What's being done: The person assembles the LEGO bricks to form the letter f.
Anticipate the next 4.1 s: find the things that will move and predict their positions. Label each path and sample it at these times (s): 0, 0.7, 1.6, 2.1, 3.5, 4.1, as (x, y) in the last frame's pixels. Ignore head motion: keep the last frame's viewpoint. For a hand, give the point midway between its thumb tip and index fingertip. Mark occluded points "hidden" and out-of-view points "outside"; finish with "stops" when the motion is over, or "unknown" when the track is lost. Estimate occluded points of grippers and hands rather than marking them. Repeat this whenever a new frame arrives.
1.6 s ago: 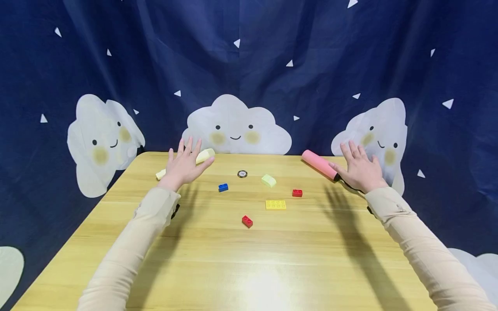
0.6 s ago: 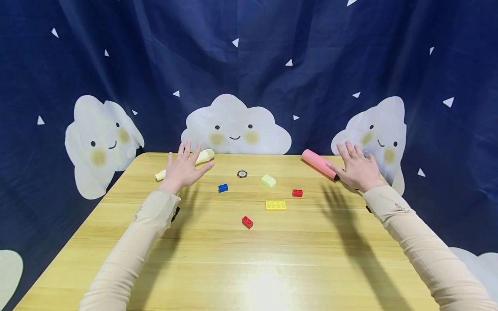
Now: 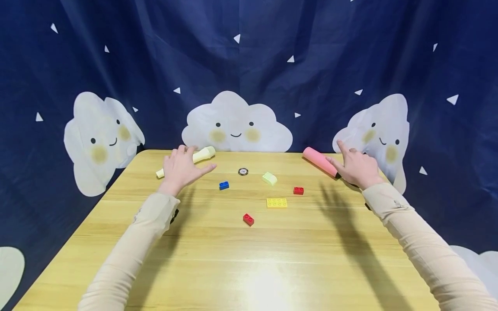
left hand: (204, 157) (229, 196) (247, 222) (246, 220) (245, 222) (250, 220)
right hand: (331, 148) (328, 168) (309, 191) (305, 196) (298, 195) (291, 196)

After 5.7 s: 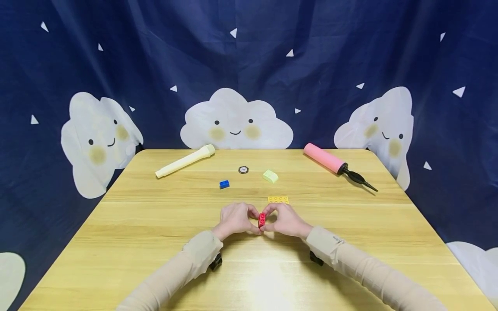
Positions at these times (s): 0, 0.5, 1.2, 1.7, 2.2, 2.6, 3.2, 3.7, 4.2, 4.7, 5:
right hand: (259, 225) (258, 223) (256, 223) (259, 225) (260, 226) (260, 226) (260, 227) (260, 227) (260, 227) (283, 201) (282, 202)

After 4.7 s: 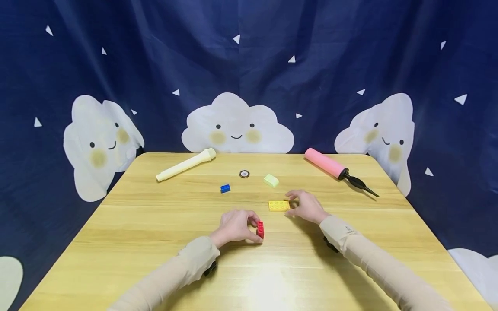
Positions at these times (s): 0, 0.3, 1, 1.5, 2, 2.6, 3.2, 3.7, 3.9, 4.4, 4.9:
flat yellow LEGO plate: (279, 206) (278, 205) (276, 205) (271, 213) (263, 221) stops
right hand: (284, 206) (283, 206) (281, 207) (276, 215) (268, 224) stops

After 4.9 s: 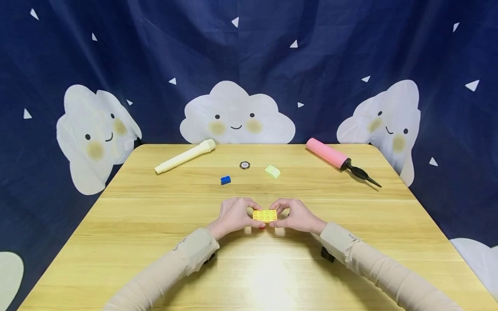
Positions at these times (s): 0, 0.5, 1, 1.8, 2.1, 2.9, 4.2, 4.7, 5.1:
small blue LEGO brick: (226, 181) (226, 181) (226, 181) (226, 181) (226, 181) (227, 180) (230, 183) (232, 184) (235, 188)
left hand: (262, 220) (262, 220) (263, 221) (236, 188) (226, 183) (221, 183) (230, 185) (232, 186) (235, 191)

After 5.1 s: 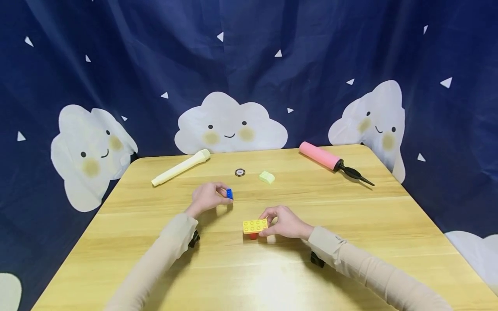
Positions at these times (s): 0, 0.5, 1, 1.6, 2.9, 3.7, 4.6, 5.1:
small blue LEGO brick: (230, 194) (249, 214) (250, 219) stops
left hand: (230, 197) (248, 217) (251, 224) stops

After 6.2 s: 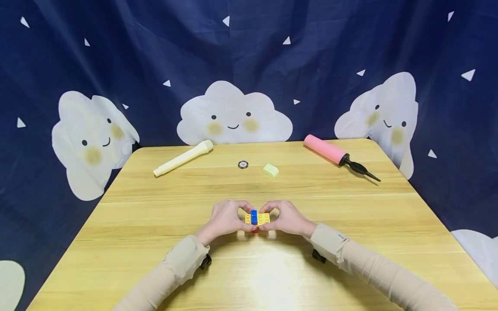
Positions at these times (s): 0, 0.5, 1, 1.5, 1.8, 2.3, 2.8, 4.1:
light green LEGO brick: (271, 170) (271, 170) (271, 170) (271, 170) (271, 170) (270, 171) (269, 171) (261, 186)
right hand: (258, 224) (262, 218) (269, 197) (270, 187) (273, 180) (276, 175) (273, 174) (263, 188)

